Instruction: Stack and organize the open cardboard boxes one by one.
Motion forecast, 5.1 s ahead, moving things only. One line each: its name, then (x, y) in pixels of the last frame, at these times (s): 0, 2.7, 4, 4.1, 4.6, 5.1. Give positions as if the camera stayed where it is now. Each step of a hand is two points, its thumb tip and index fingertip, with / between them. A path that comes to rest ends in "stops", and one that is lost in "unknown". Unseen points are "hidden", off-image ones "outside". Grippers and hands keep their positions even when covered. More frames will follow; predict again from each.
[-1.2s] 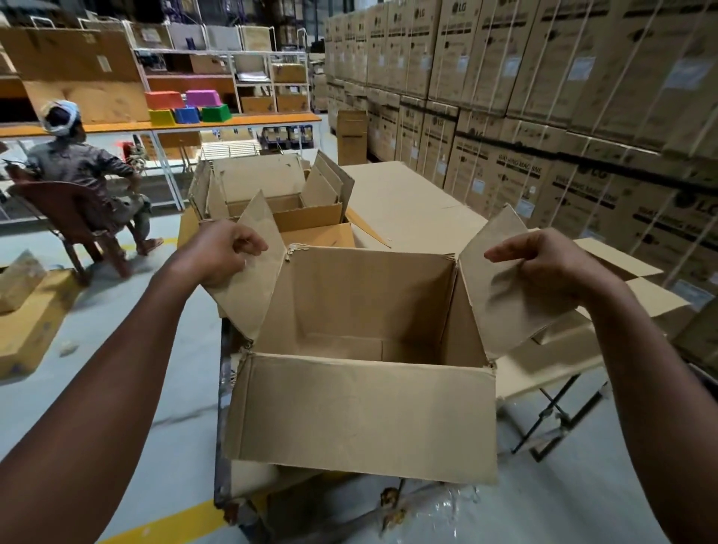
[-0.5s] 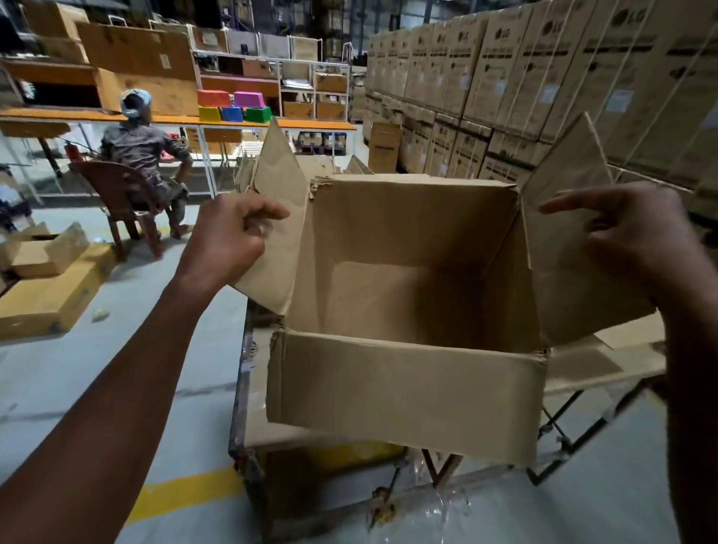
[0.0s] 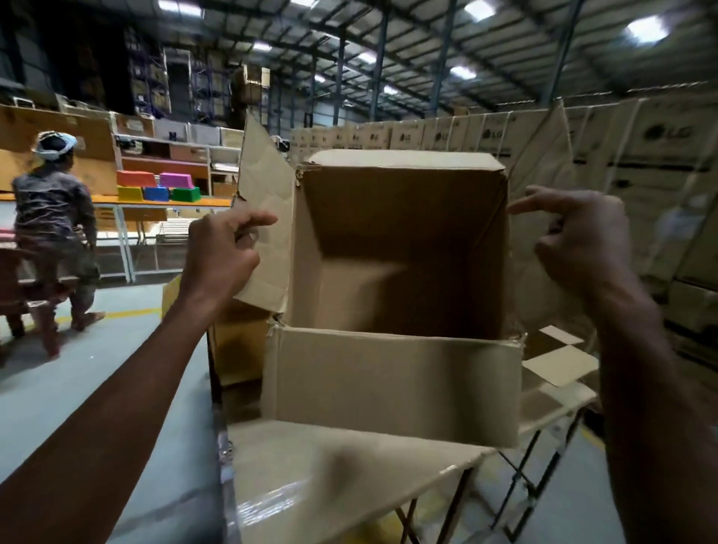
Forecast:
medium worn cardboard box: (398, 280) hidden (229, 248) stops

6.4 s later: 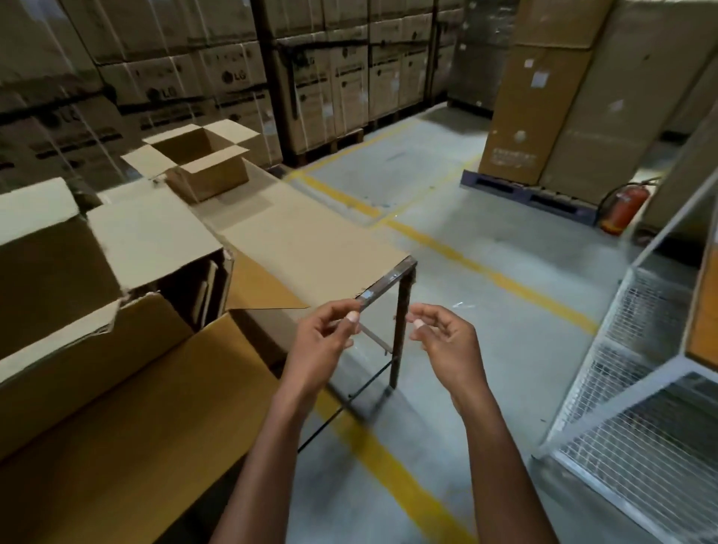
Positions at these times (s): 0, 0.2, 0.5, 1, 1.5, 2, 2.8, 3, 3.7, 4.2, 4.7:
left hand: (357, 315)/(366, 305) (378, 295)/(381, 286) (378, 259)/(381, 253) (400, 177)/(402, 175) (379, 169)/(379, 165) (335, 161)/(333, 159) (241, 120)/(238, 118) (235, 123)/(232, 122) (210, 135)/(202, 136) (201, 130)/(191, 126) (210, 131)/(194, 128)
right hand: (417, 324)/(410, 309) (447, 294)/(442, 283) (430, 257)/(426, 249) (434, 197)/(430, 191) (397, 157)/(392, 153) (350, 142)/(346, 139) (250, 110)/(246, 107) (232, 106)/(231, 105) (183, 121)/(181, 118) (182, 131)/(174, 130) (175, 116)/(169, 115)

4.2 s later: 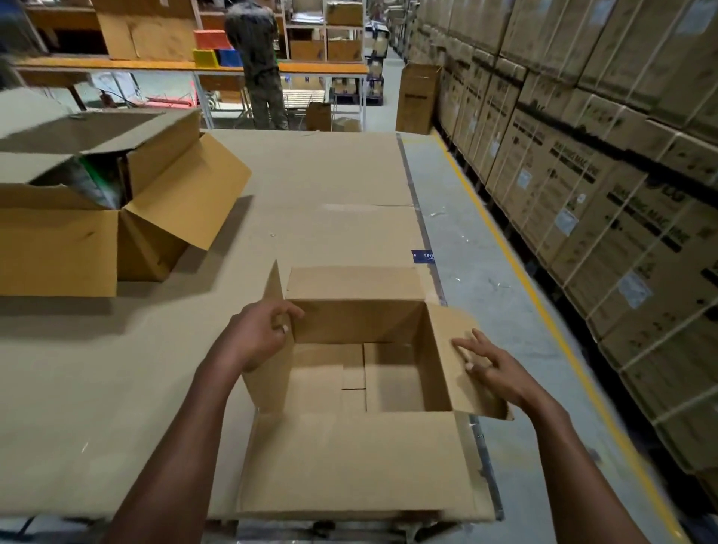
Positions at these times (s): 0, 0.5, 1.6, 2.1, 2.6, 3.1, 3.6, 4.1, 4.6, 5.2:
small brown cardboard box: (361, 372) (361, 373) outside outside outside outside outside outside outside outside
left hand: (281, 326)/(303, 311) (254, 334)/(283, 311) outside unknown
right hand: (467, 364)/(451, 340) (473, 341)/(445, 317) (135, 440)/(43, 456) outside outside outside outside outside outside outside

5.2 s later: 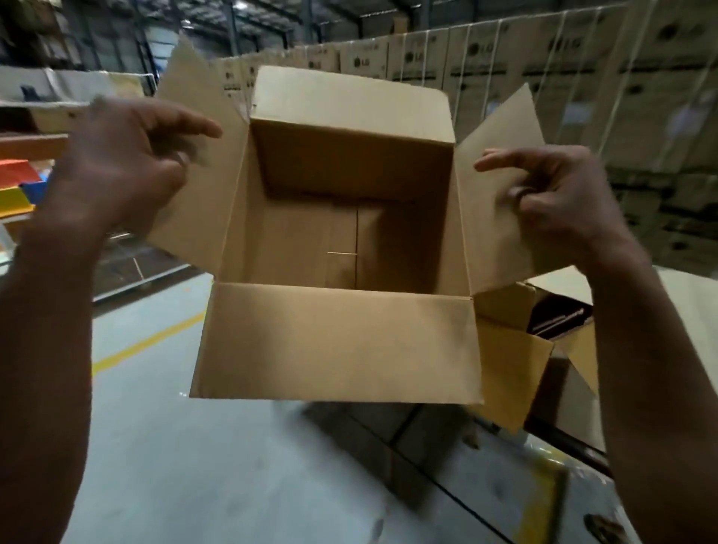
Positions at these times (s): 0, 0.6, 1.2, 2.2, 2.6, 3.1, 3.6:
small brown cardboard box: (350, 230) (387, 146) (438, 180) (450, 243) (451, 253) stops
left hand: (184, 159)/(219, 120) (298, 78)/(310, 59) (380, 132)/(392, 119) (400, 219)/(416, 219) (406, 235)/(423, 235) stops
right hand: (511, 192)/(483, 159) (520, 113)/(501, 88) (547, 164)/(531, 142) (526, 252)/(510, 246) (523, 267)/(505, 266) (523, 273)/(512, 269) (509, 271)/(505, 266)

